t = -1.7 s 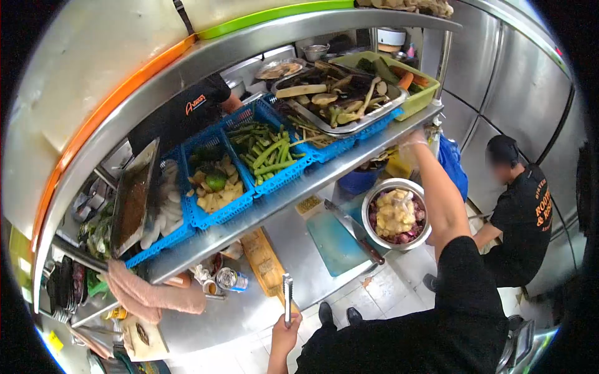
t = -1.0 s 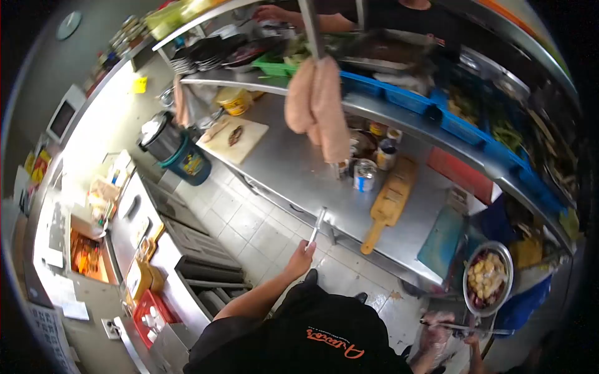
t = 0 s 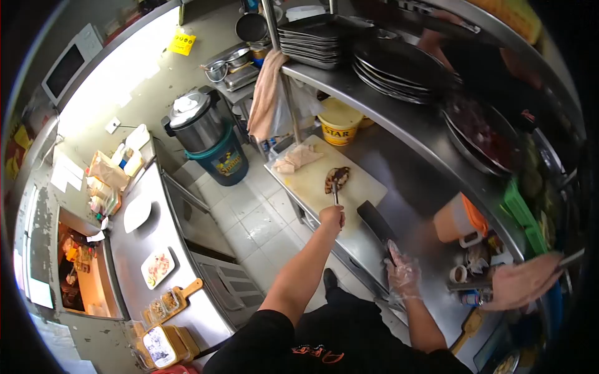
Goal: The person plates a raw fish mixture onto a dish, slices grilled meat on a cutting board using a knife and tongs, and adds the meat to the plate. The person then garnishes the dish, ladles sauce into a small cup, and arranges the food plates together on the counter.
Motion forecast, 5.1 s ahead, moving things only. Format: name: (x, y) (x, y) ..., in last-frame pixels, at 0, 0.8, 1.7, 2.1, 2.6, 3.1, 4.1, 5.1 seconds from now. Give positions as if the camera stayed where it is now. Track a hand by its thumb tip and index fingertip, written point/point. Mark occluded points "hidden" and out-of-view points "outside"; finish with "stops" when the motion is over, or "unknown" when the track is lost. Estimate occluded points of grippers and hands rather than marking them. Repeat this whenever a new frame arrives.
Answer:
metal tongs: (336, 194) (291, 151) (286, 132) (276, 125) (284, 144) (230, 158) (262, 121) (304, 174)
cleaver with black and yellow handle: (378, 227) (372, 213) (358, 225) (302, 180) (296, 183) (245, 124) (258, 103) (324, 170)
grilled meat: (337, 179) (315, 145) (306, 125) (293, 119) (300, 136) (281, 135) hidden (308, 150)
left hand: (342, 206)/(342, 210) (272, 161)/(275, 168) (267, 137)/(269, 141) (258, 127)/(259, 131) (264, 142)/(264, 149) (221, 164)/(220, 169) (258, 126)/(260, 129) (288, 176)/(287, 178)
right hand: (389, 264)/(393, 249) (328, 172)/(331, 163) (353, 237)/(356, 248) (293, 193)/(297, 203) (296, 194)/(301, 201) (255, 149)/(259, 151) (262, 109)/(266, 112) (321, 200)/(325, 198)

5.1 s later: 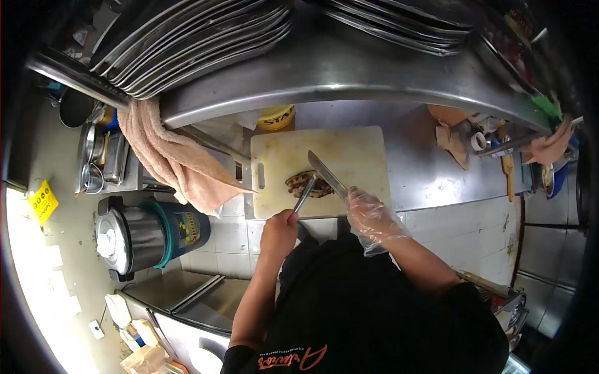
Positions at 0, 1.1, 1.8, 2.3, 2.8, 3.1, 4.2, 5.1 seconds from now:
metal tongs: (304, 195) (288, 197) (285, 197) (283, 197) (272, 197) (271, 196) (270, 200) (291, 172)
cleaver with black and yellow handle: (329, 178) (313, 163) (307, 165) (301, 162) (306, 179) (303, 166) (293, 176) (326, 183)
grilled meat: (310, 184) (291, 186) (287, 186) (282, 188) (281, 189) (277, 192) (289, 181) (306, 182)
left hand: (294, 216)/(293, 217) (276, 217)/(277, 219) (273, 215)/(275, 217) (269, 215)/(273, 215) (261, 219)/(264, 221) (256, 217)/(261, 217) (261, 220)/(262, 222) (321, 197)/(283, 185)
right hand: (353, 205)/(353, 198) (332, 180)/(333, 177) (327, 186)/(331, 178) (311, 179)/(319, 179) (319, 200)/(324, 199) (311, 181)/(317, 182) (300, 189)/(306, 185) (326, 189)/(334, 182)

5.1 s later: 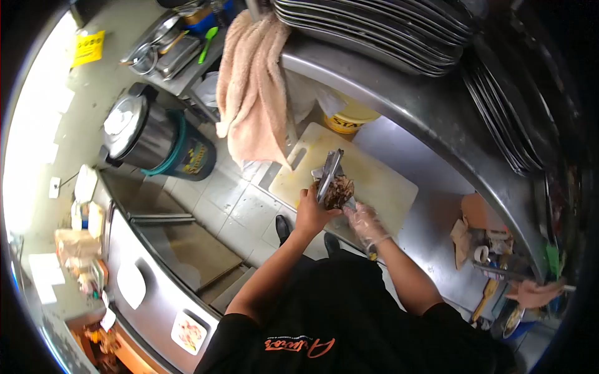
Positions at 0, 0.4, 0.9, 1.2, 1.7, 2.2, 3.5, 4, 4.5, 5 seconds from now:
metal tongs: (328, 175) (329, 180) (261, 222) (181, 308) (173, 340) (187, 352) hidden hidden hidden hidden
cleaver with black and yellow handle: (348, 204) (355, 212) (305, 236) (216, 303) (185, 331) (168, 340) hidden hidden hidden hidden
grilled meat: (336, 192) (338, 194) (279, 232) (195, 304) (180, 337) (184, 337) (184, 337) (184, 339) (192, 333) (192, 333)
left hand: (338, 212)/(315, 181) (339, 216)/(319, 189) (291, 252)/(255, 236) (211, 314)/(187, 318) (190, 339)/(180, 344) (199, 355)/(197, 355) (224, 294)/(219, 292) (201, 329)/(203, 330) (236, 309)/(242, 307) (230, 284)/(232, 280)
right hand: (346, 209)/(354, 207) (350, 208)/(357, 212) (301, 240)/(311, 235) (212, 305)/(216, 289) (187, 331)/(189, 320) (172, 333)/(174, 330) (259, 207)/(257, 204) (179, 344)/(174, 340) (118, 318)/(117, 314) (105, 302)/(105, 301)

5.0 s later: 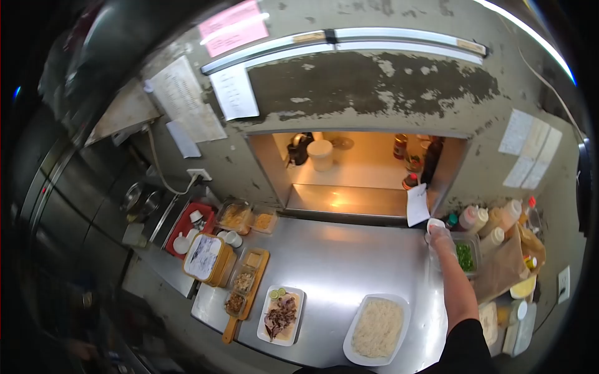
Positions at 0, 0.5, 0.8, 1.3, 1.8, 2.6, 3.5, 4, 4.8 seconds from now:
clear tub of chopped green onions: (464, 255) (464, 255) (464, 255) (464, 255) (464, 255) (464, 255) (435, 260) (424, 268) (424, 268)
left hand: (266, 373)/outside outside outside (246, 372)/(246, 372) (243, 365)/(243, 368) (254, 372)/(252, 373) (413, 281)/(407, 273) (419, 268)/(412, 272) (266, 329)/(265, 327)
right hand: (431, 233)/(432, 232) (432, 232)/(431, 232) (433, 232)/(434, 232) (358, 258)/(363, 260) (266, 317)/(272, 314) (274, 314)/(281, 310) (440, 287)/(439, 284) (459, 254)/(459, 252) (462, 248)/(464, 249)

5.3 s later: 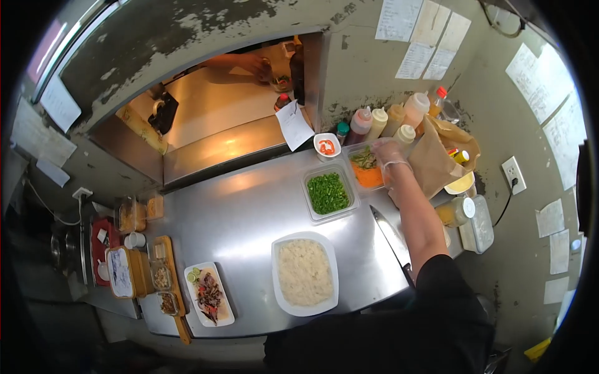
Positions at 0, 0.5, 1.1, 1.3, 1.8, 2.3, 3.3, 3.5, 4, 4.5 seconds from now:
pinch of green garnish strips: (365, 157) (248, 242) (208, 294) stops
left hand: (254, 353)/(257, 354) (249, 357)/(252, 357) (236, 365)/(238, 366) (221, 355)/(224, 356) (223, 351)/(226, 351) (235, 360)/(236, 355) (241, 352)/(247, 355) (226, 341)/(234, 344) (216, 327)/(222, 332) (244, 339)/(244, 344)
right hand: (373, 149)/(375, 147) (250, 237)/(249, 239) (190, 286)/(193, 282) (186, 285)/(190, 280) (191, 289)/(202, 289) (207, 334)/(219, 327) (152, 210)/(153, 210) (153, 202)/(154, 201) (160, 211)/(164, 207) (310, 279)/(310, 275)

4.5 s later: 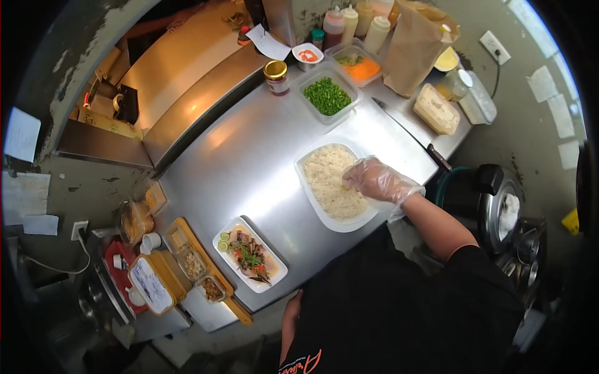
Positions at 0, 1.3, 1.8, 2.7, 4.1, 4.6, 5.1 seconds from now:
red jar with gold lid: (276, 78) (314, 228) (447, 232) (339, 213) hidden hidden hidden
left hand: (301, 291)/(303, 297) (339, 234)/(300, 231) (399, 223)/(390, 218) (339, 340)/(346, 340) (374, 299)/(374, 299) (334, 330)/(342, 322) (262, 353)/(270, 343)
right hand: (351, 180)/(349, 177) (382, 203)/(350, 221) (433, 225)/(424, 231) (339, 221)/(334, 214) (383, 171)/(378, 172) (332, 167)/(313, 173) (145, 328)/(135, 320)

